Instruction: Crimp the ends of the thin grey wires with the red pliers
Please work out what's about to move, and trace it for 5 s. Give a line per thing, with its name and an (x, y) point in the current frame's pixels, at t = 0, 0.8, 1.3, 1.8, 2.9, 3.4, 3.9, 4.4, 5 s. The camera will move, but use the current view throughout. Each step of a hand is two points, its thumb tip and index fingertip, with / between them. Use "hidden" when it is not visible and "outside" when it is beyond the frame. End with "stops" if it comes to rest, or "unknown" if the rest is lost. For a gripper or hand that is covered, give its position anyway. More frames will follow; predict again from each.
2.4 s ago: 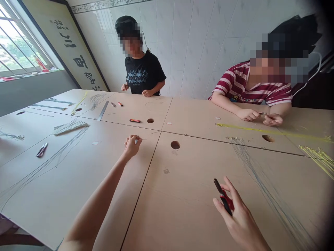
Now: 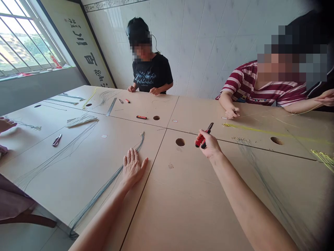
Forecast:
red and black pliers: (203, 137) hidden hidden (282, 161) (240, 158) (250, 157) (252, 158) (257, 160) (253, 157)
single thin grey wire: hidden hidden hidden (234, 192) (218, 195) (219, 193) stops
left hand: (146, 159)/(135, 150) (146, 158)/(135, 150) (146, 158)/(134, 150) (146, 158)/(135, 147) (232, 151)/(230, 157) (234, 147)/(234, 155) (237, 151)/(240, 157) (230, 144)/(230, 150) (235, 147)/(235, 150)

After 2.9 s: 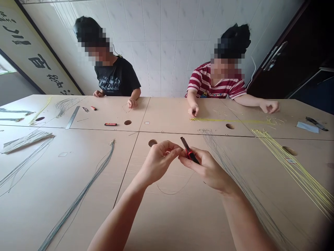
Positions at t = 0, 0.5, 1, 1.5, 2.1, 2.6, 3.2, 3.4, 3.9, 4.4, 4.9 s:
red and black pliers: (190, 153) (195, 151) (195, 152) (200, 152) (197, 150) (197, 149) (197, 149) (197, 148) (196, 148) (196, 147) (198, 146)
left hand: (182, 149)/(183, 153) (181, 145)/(184, 151) (183, 148)/(188, 153) (178, 143)/(180, 147) (181, 145)/(184, 146) (181, 146)/(184, 148) (182, 147)/(184, 152) (182, 145)/(184, 150) (183, 148)/(185, 149) (180, 150)/(187, 148) (182, 155)/(194, 149)
right hand: (179, 156)/(184, 161) (183, 153)/(188, 160) (183, 153)/(187, 161) (187, 152)/(190, 158) (186, 152)/(188, 159) (185, 151)/(188, 159) (184, 150)/(188, 158) (185, 149)/(188, 157) (185, 149)/(188, 157) (184, 150)/(183, 153) (188, 147)/(188, 151)

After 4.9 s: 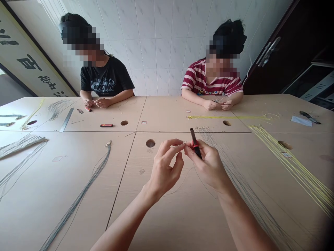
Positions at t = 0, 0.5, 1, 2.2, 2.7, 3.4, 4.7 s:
red and black pliers: (195, 145) (195, 146) (191, 152) (192, 154) (193, 155) (192, 154) (194, 152)
left hand: (179, 154)/(190, 148) (176, 154)/(190, 150) (173, 154)/(184, 142) (178, 155)/(176, 159) stops
right hand: (184, 146)/(185, 150) (185, 146)/(186, 152) (182, 155)/(186, 162) (183, 157)/(190, 164) (184, 157)/(190, 163) (184, 158)/(189, 163) (184, 155)/(189, 162)

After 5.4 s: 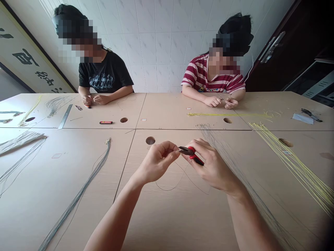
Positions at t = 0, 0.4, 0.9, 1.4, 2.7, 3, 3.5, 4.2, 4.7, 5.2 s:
red and black pliers: (192, 153) (195, 151) (194, 151) (194, 149) (206, 145) (211, 146) (215, 140) (205, 143) (203, 144) (201, 144)
single thin grey wire: (171, 190) (171, 189) (171, 190) (170, 190) (167, 136) (175, 138) (198, 157) (172, 193) (164, 193) (161, 186)
left hand: (179, 152)/(177, 158) (175, 148)/(177, 152) (181, 151)/(180, 155) (174, 142)/(174, 145) (102, 110)/(118, 97) (147, 113)/(161, 113) (192, 169)/(194, 203) (155, 117)/(175, 116) (183, 138)/(186, 146) (185, 142)/(183, 148)
right hand: (187, 153)/(189, 157) (185, 152)/(190, 157) (185, 153)/(190, 158) (186, 150)/(189, 154) (194, 144)/(197, 151) (196, 145)/(199, 152) (202, 138)/(204, 145) (193, 142)/(195, 148) (191, 143)/(193, 149) (189, 145)/(191, 150)

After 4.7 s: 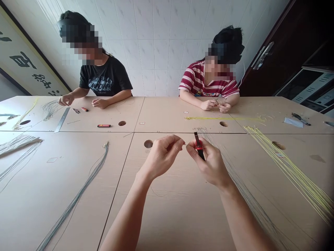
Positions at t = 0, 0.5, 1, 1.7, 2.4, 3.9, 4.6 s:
single thin grey wire: (163, 196) (159, 189) (160, 190) (187, 142) (188, 144) (192, 144) (192, 146)
left hand: (181, 141)/(184, 149) (183, 146)/(180, 151) (184, 143)/(179, 150) (184, 143)/(185, 148) (184, 145)/(185, 149) (192, 143)/(188, 148) (191, 147)/(188, 152)
right hand: (188, 146)/(191, 152) (187, 148)/(189, 153) (187, 147)/(188, 152) (189, 144)/(190, 150) (189, 146)/(191, 151) (193, 144)/(194, 151) (195, 145)/(197, 150)

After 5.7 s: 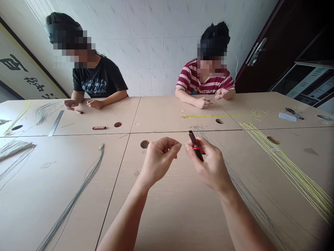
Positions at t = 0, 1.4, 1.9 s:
single thin grey wire: (183, 144) (185, 145) (179, 153)
left hand: (180, 144)/(179, 151) (181, 147)/(182, 151) (175, 154)/(175, 160)

